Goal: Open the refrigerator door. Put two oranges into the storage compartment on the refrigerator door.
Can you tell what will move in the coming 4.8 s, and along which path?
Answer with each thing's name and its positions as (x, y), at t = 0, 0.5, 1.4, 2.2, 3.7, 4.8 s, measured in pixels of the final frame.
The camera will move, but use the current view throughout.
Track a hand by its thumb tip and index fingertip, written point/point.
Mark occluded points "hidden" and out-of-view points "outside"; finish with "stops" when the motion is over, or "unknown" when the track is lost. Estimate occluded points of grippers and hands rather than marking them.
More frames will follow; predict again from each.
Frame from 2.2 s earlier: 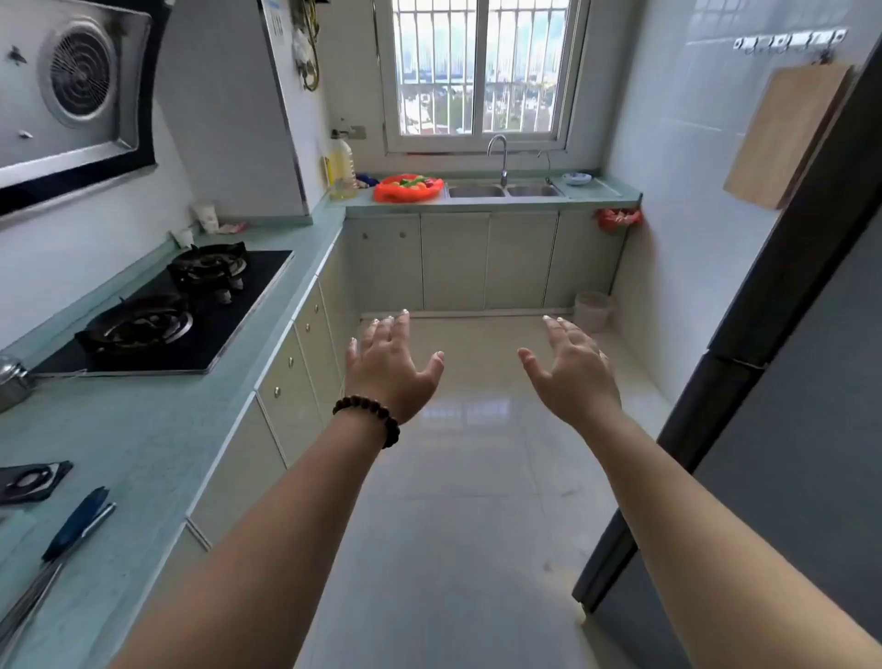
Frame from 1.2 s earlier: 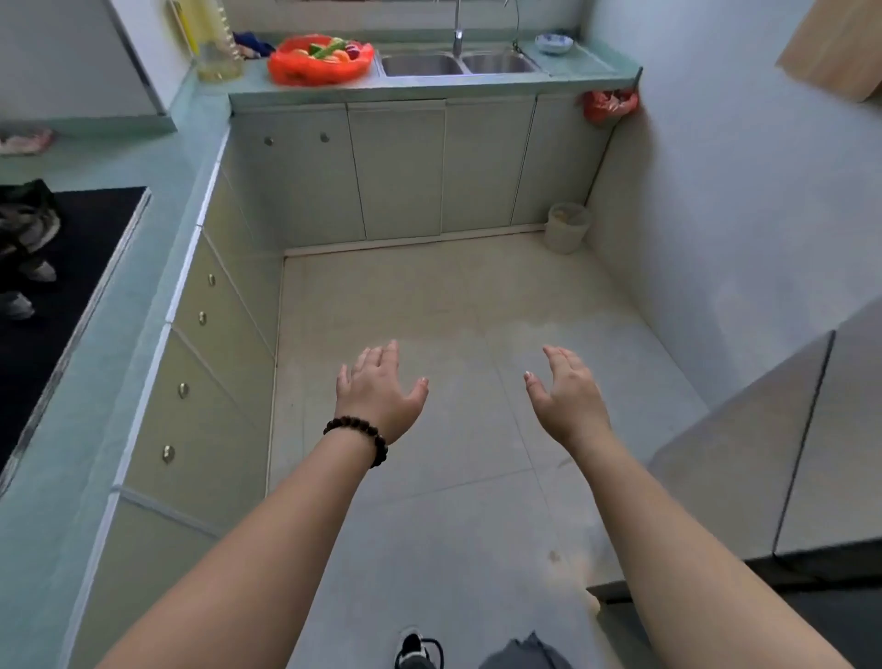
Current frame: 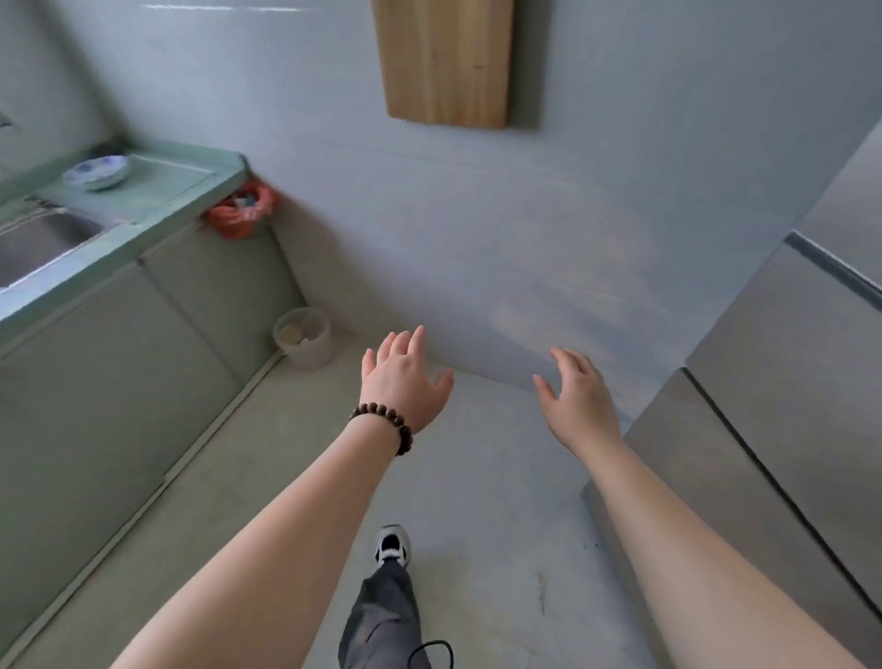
upper refrigerator door: (852, 207) (852, 207) outside outside hidden hidden
left hand: (446, 365)/(417, 322) (611, 258)/(612, 225) (684, 189)/(707, 159) (707, 189)/(738, 165) (687, 366)/(796, 331) outside
right hand: (539, 379)/(556, 354) (670, 314)/(703, 307) (806, 149)/(830, 116) (770, 210)/(808, 175) (725, 519)/(851, 578) unknown

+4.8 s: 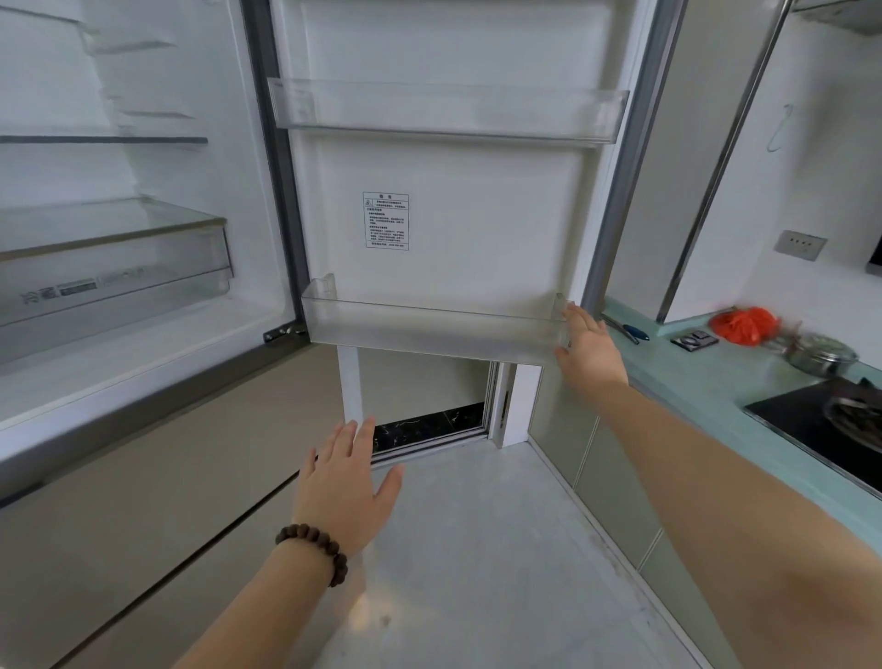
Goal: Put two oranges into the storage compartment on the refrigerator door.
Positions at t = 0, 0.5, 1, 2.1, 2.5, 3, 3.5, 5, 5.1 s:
upper refrigerator door: (462, 166) (385, 244) stops
left hand: (397, 457)/(369, 411) (411, 450)/(384, 398) (520, 525)/(502, 456) unknown
right hand: (568, 348)/(567, 307) (551, 396)/(572, 340) (617, 584)/(648, 534) unknown

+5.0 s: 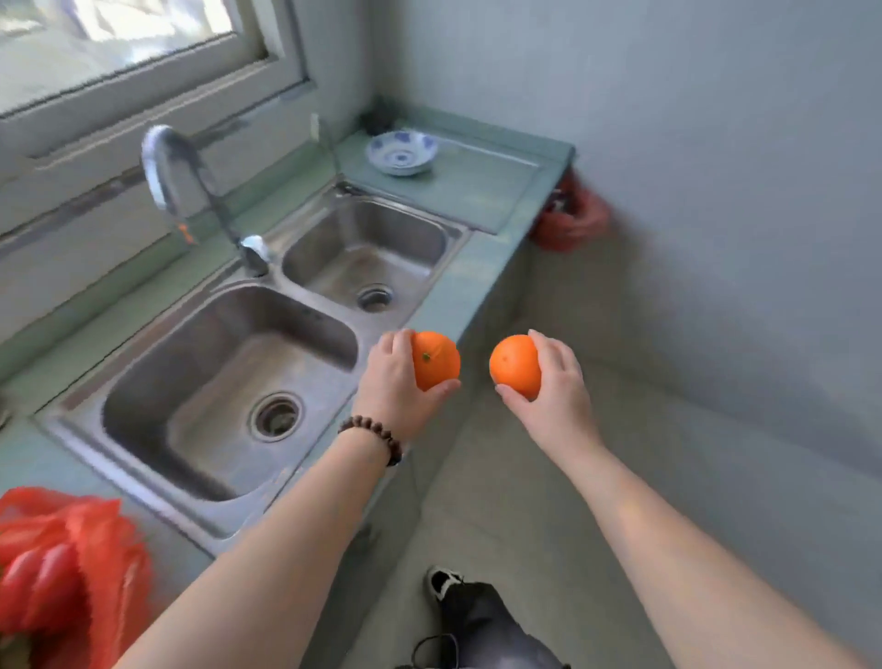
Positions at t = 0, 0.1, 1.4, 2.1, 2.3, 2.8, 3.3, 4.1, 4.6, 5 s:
orange: (433, 360) (497, 377) outside outside hidden hidden hidden hidden hidden hidden
orange: (517, 364) (579, 398) outside outside hidden hidden hidden hidden hidden hidden
left hand: (456, 380)/(414, 334) (520, 404)/(482, 346) outside outside unknown
right hand: (499, 385)/(533, 330) (559, 417)/(601, 367) outside outside unknown

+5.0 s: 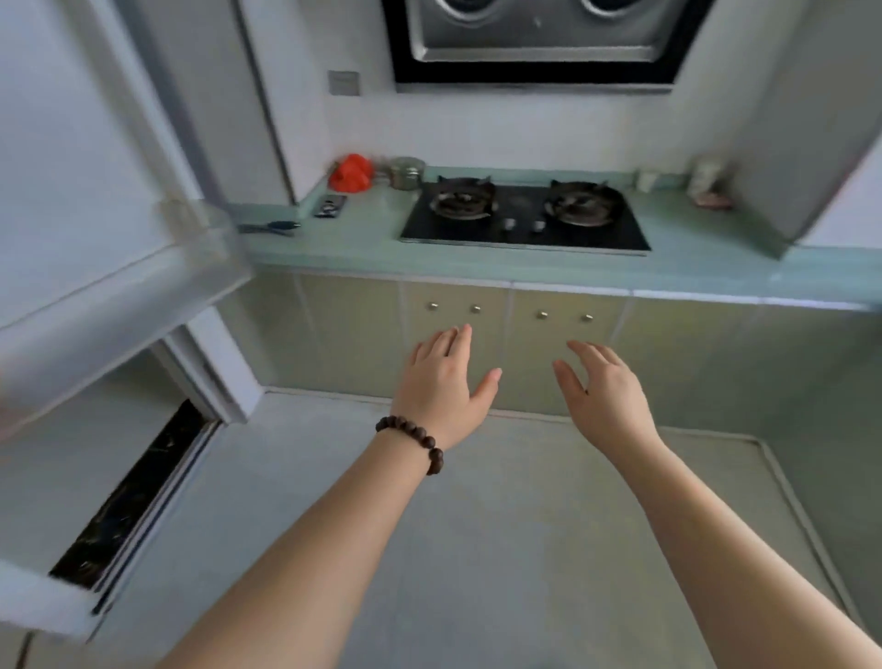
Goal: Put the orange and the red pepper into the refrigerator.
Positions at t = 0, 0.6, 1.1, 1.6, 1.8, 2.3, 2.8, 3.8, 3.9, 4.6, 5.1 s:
red bell pepper: hidden outside outside outside outside outside outside outside outside outside (776, 555)
left hand: (493, 367)/(463, 323) (872, 419)/(846, 374) outside outside outside outside outside outside outside outside outside
right hand: (559, 360)/(569, 340) outside outside outside outside outside outside outside outside outside (836, 566)/(777, 547)

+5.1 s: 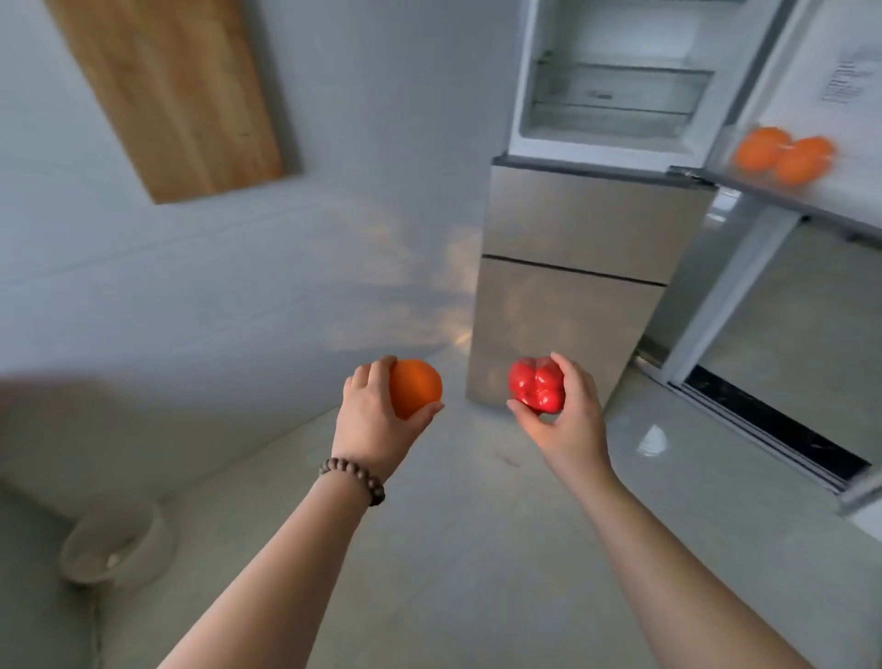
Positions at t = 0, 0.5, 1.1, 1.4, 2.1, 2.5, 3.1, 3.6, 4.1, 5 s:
orange: (413, 388) (522, 295) (599, 215) (709, 176) (874, 135) (858, 163) (866, 158) (866, 158) hidden hidden
red bell pepper: (537, 383) (632, 328) (683, 261) (791, 233) outside outside outside (745, 90) (613, 44) (585, 44)
left hand: (442, 401)/(395, 355) (539, 307)/(514, 272) (608, 228)/(606, 203) (716, 196)/(722, 163) (873, 151)/outside (857, 178)/outside outside (748, 57)/(741, 101) (623, 30)/(610, 34) (601, 40)/(579, 30)
right hand: (510, 404)/(549, 356) (604, 330)/(651, 305) (653, 258)/(706, 245) (756, 230)/(823, 214) outside outside outside (716, 97)/(767, 57) (623, 73)/(657, 40) (629, 75)/(633, 66)

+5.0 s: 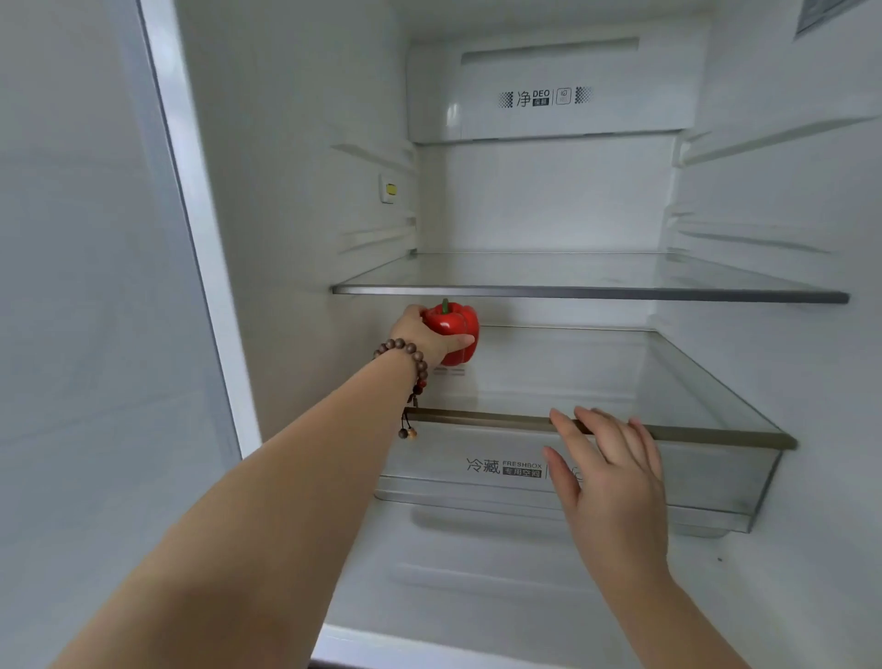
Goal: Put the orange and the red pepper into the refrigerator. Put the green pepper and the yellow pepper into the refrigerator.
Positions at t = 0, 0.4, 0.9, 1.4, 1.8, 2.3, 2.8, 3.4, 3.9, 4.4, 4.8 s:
left hand: (475, 337)/(432, 311) (475, 328)/(439, 313) (467, 329)/(423, 304) (460, 388)/(428, 337) (402, 560)/(361, 479) unknown
right hand: (556, 445)/(560, 414) (557, 442)/(561, 414) (552, 440)/(559, 414) (555, 444)/(562, 413) (558, 472)/(568, 417) outside unknown

